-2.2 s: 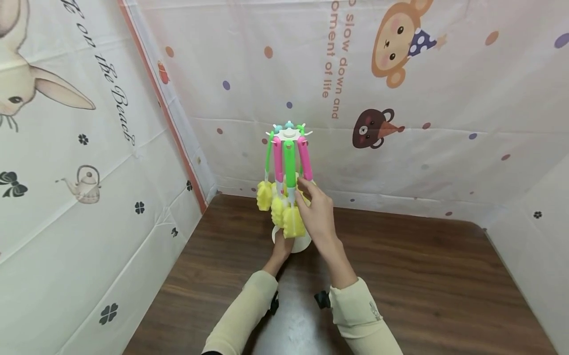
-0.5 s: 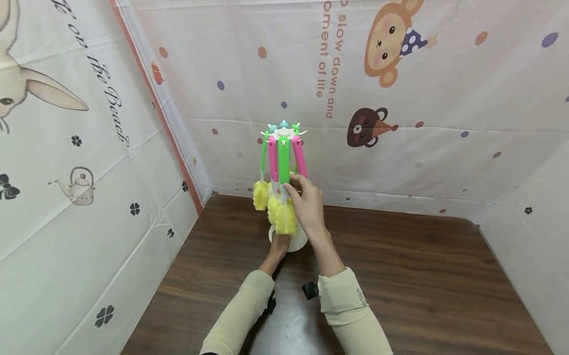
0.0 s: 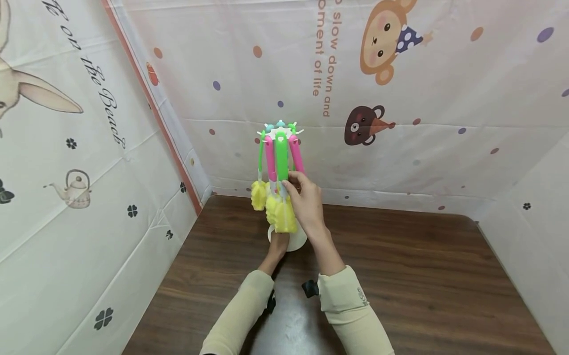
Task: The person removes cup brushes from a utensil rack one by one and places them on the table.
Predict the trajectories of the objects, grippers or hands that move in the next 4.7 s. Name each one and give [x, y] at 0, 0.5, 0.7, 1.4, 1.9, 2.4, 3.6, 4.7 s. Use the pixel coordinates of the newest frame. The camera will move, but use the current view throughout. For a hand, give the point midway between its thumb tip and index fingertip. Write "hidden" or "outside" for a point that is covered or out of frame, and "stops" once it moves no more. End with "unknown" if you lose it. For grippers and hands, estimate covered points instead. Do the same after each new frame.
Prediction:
green-handled yellow sponge cup brush: [284, 184] [287, 183] [291, 185] [326, 205] [336, 216] [341, 228] [328, 234] [324, 237]
right hand: [285, 177] [289, 176] [294, 179] [329, 200] [339, 211] [346, 220] [332, 223] [328, 228]

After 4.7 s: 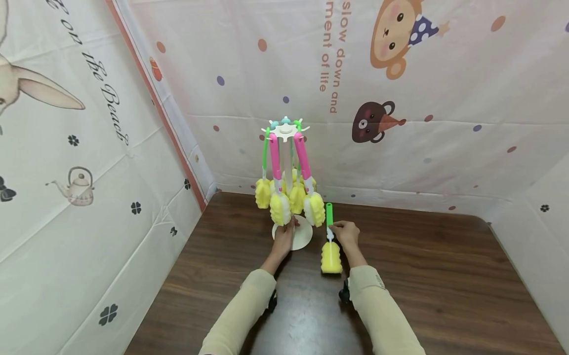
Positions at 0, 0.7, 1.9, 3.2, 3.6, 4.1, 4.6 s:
right hand: [334, 227] [333, 230] [334, 196] [310, 179] [308, 175] [306, 176] [305, 181]

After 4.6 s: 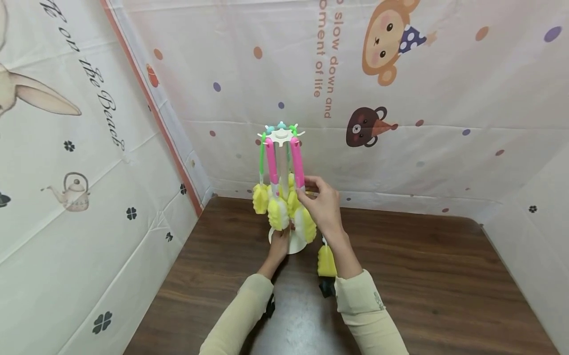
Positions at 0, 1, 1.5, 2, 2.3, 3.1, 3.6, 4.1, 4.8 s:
pink-handled yellow and white sponge cup brush: [300, 191] [298, 193] [304, 192] [304, 191] [305, 190] [314, 196] [325, 203] [328, 207] [333, 215]
right hand: [300, 184] [297, 185] [303, 184] [304, 182] [305, 182] [314, 187] [325, 194] [328, 199] [334, 205]

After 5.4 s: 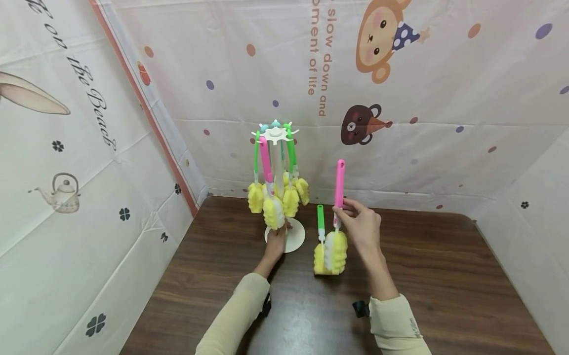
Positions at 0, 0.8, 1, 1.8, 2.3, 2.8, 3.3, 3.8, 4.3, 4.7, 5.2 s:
pink-handled yellow and white sponge cup brush: hidden [345, 221] [352, 223] [346, 229] [340, 227] [339, 224] [337, 226] [338, 227] [337, 229] [334, 229] [331, 233]
right hand: [340, 205] [350, 212] [352, 215] [350, 222] [348, 222] [345, 219] [343, 222] [343, 221] [342, 225] stops

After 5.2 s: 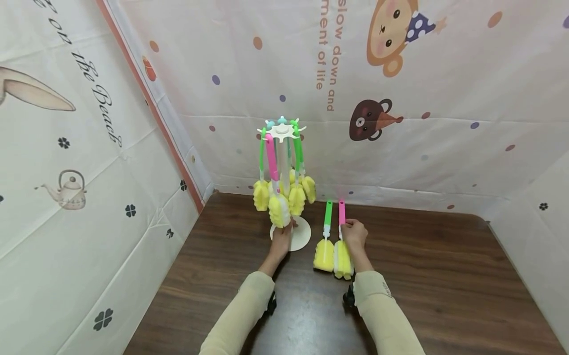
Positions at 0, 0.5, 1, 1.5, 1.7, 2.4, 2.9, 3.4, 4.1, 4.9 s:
right hand: [348, 224] [349, 224] [345, 210] [321, 187] [310, 181] [299, 168] [298, 169] [300, 170] [306, 172] [307, 169]

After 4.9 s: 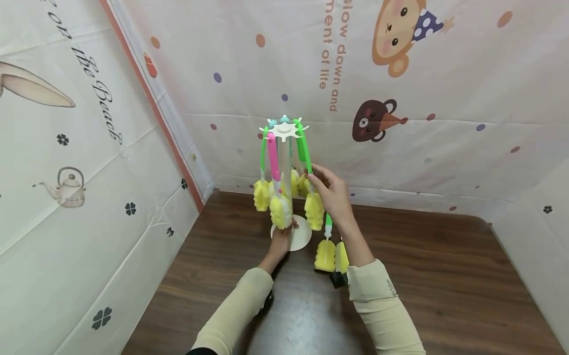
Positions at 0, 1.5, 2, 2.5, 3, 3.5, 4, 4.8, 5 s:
green-handled yellow sponge cup brush: [310, 177] [326, 182] [335, 188] [343, 193] [350, 204] [361, 212] [372, 218] [372, 225] [372, 227]
right hand: [310, 169] [326, 174] [336, 180] [345, 185] [353, 196] [365, 203] [375, 209] [378, 214] [377, 216]

